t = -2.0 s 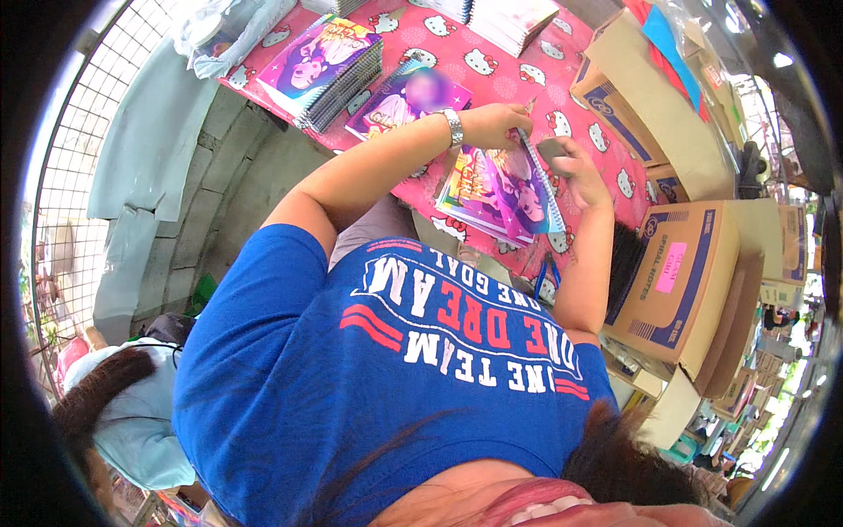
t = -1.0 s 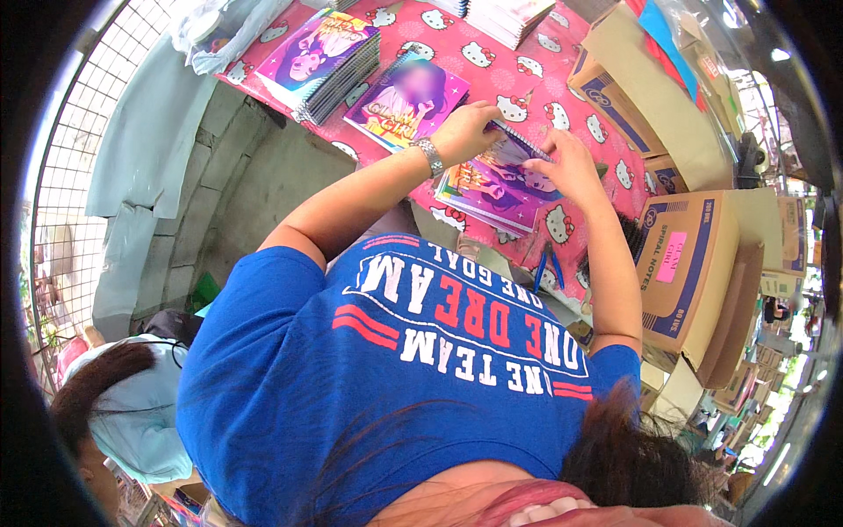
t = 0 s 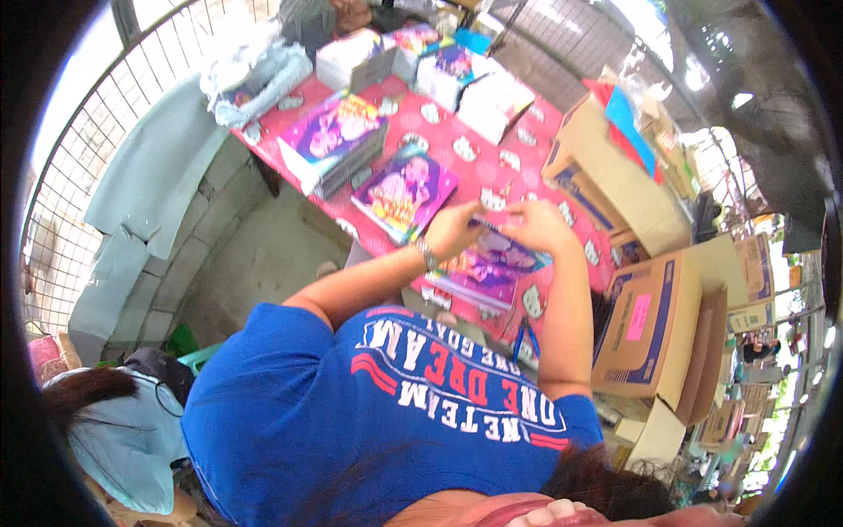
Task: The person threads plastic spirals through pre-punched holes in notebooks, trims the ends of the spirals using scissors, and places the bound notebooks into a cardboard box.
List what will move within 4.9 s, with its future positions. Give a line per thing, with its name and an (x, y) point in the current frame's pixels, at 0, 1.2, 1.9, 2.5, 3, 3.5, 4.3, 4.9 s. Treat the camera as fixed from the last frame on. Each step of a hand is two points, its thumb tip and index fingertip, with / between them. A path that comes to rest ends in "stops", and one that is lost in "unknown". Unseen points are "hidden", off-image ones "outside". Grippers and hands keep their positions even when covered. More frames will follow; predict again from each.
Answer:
blue-handled cutters: (526, 336) (549, 304) (486, 257) (535, 329) stops
purple cartoon-cover notebook: (503, 246) (517, 262) (522, 257) (490, 213) (419, 197) (425, 207) (596, 292) (573, 284)
stack of purple spiral notebooks: (404, 192) (404, 192) (404, 192) (404, 192) (404, 192) (449, 212) (649, 319) (622, 293)
left hand: (483, 228)/(481, 212) (485, 231)/(482, 218) (481, 231)/(482, 221) (516, 172)/(521, 160) (412, 159)/(400, 139) (398, 163)/(392, 184) (502, 253)/(515, 225) (491, 260)/(500, 238)
right hand: (497, 238)/(499, 222) (528, 307)/(560, 292) (475, 272)/(504, 244) (521, 330)/(534, 315) (450, 220)/(453, 220) (410, 224)/(412, 226) (549, 279)/(572, 252) (531, 280)/(561, 248)

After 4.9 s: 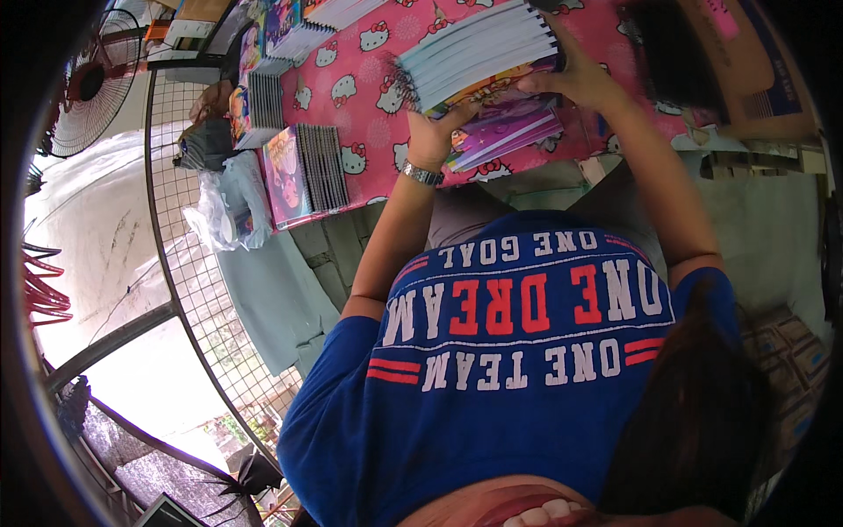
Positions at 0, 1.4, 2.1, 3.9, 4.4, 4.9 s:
purple cartoon-cover notebook: (490, 87) (246, 190) (261, 191) (140, 334) hidden hidden
stack of purple spiral notebooks: (481, 58) (246, 194) (267, 191) (154, 330) hidden hidden
left hand: (473, 109)/(455, 80) (243, 184)/(256, 182) (252, 187)/(255, 188) outside outside unknown
right hand: (519, 88)/(517, 13) (258, 183)/(284, 165) (259, 177)/(301, 165) (682, 101)/(689, 88) unknown

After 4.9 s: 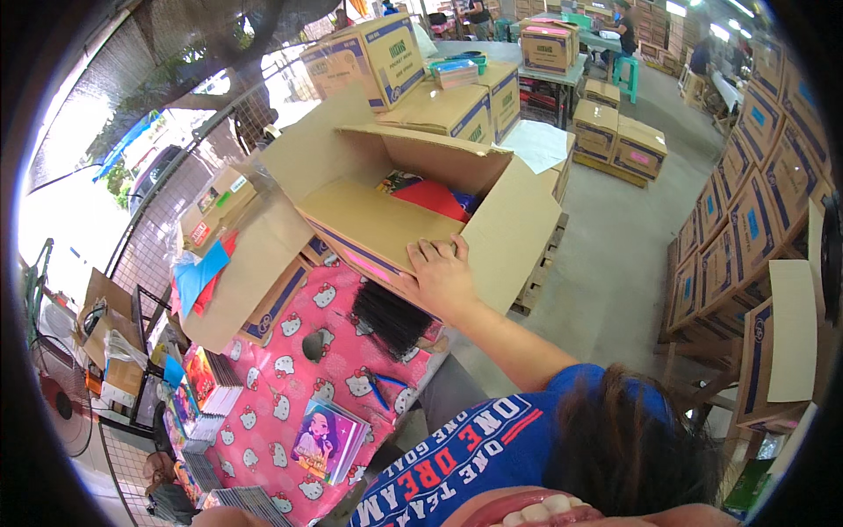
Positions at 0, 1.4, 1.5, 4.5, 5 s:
right hand: (404, 278)/(417, 246) (409, 267)/(421, 243) (407, 265)/(423, 242) (343, 409)/(343, 384) (344, 407)/(347, 386)

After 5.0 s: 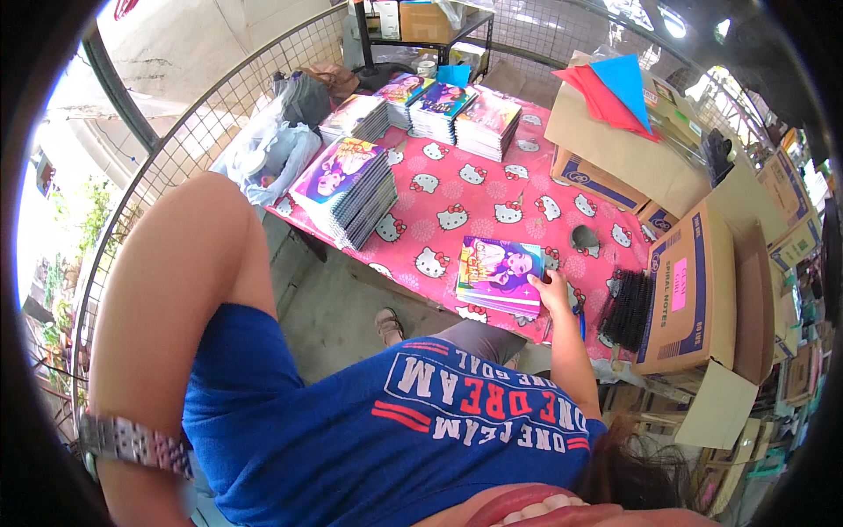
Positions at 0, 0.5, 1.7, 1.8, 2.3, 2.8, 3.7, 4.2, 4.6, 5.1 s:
dark green rubber pad: (585, 238) (585, 238) (585, 238) (585, 238) (585, 238) (585, 238) (585, 238) (585, 238) (588, 240) (591, 281)
purple cartoon-cover notebook: (501, 271) (509, 271) (516, 260) (515, 267) (517, 262) (510, 255) (515, 253) (511, 253) (498, 249) (489, 252)
right hand: (527, 277)/(543, 274) (534, 278)/(551, 273) (541, 284)/(553, 276) (527, 287)/(539, 276) (525, 293)/(537, 279) (621, 284)/(623, 285) (559, 299)/(563, 288) (551, 292)/(550, 271) (570, 236)/(584, 231) (597, 284)/(597, 289)

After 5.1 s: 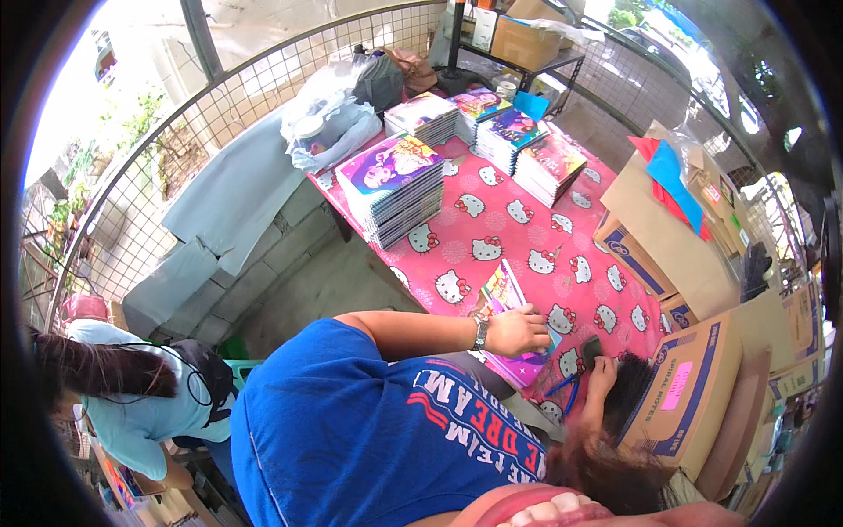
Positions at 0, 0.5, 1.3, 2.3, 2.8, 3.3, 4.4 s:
dark green rubber pad: (593, 350) (569, 361) (566, 359) (552, 332) (546, 313) (556, 304) (588, 349)
blue-handled cutters: (568, 385) (568, 385) (568, 385) (568, 385) hidden hidden (542, 340)
purple cartoon-cover notebook: (514, 306) (520, 308) (521, 318) (522, 326) (517, 334) (521, 336) (538, 321)
black plastic spiral: hidden hidden (533, 339) (529, 331) (523, 330) (527, 331) (547, 307)
left hand: (532, 349)/(546, 344) (529, 356)/(539, 345) (523, 356)/(534, 338) (519, 333)/(531, 312) (514, 303)/(525, 289) (517, 304)/(524, 291) (511, 289)/(512, 277)
right hand: (598, 356)/(596, 360) (576, 362)/(564, 342) (553, 364)/(548, 349) (549, 338)/(542, 324) (534, 323)/(538, 303) (545, 308)/(534, 297) (518, 351)/(544, 328)

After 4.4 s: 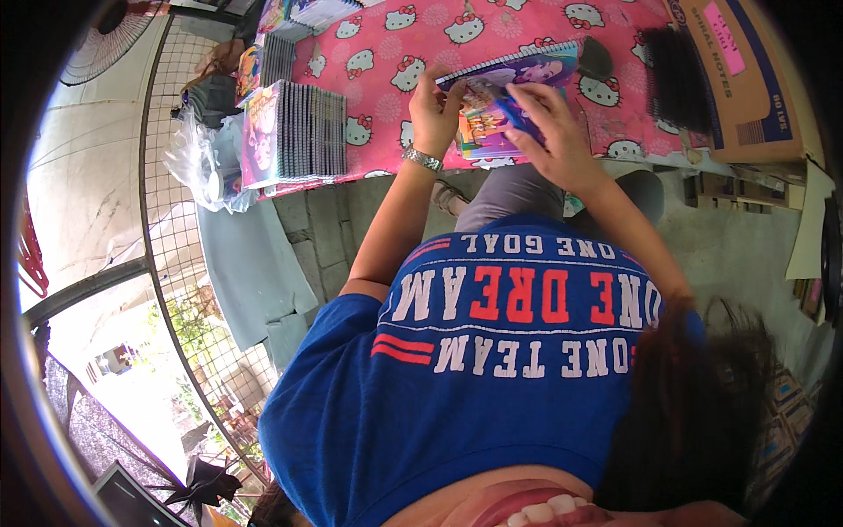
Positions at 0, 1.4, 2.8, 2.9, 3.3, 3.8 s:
blue-handled cutters: (507, 108) (632, 129) stops
purple cartoon-cover notebook: (514, 82) (403, 103) stops
purple cartoon-cover notebook: (493, 134) (493, 134) (498, 105) stops
black plastic spiral: (507, 61) hidden (603, 112) (603, 118) (594, 124) (586, 126)
left hand: (456, 84)/(444, 74) (471, 76)/(469, 60) (539, 115)/(535, 100) (538, 115)/(534, 100) (537, 112)/(534, 101) (539, 117)/(555, 106)
right hand: (517, 133)/(516, 87) (681, 68)/(695, 66) (590, 119)/(587, 102) (586, 121)/(580, 105) (581, 124)/(576, 109) (580, 126)/(570, 96)

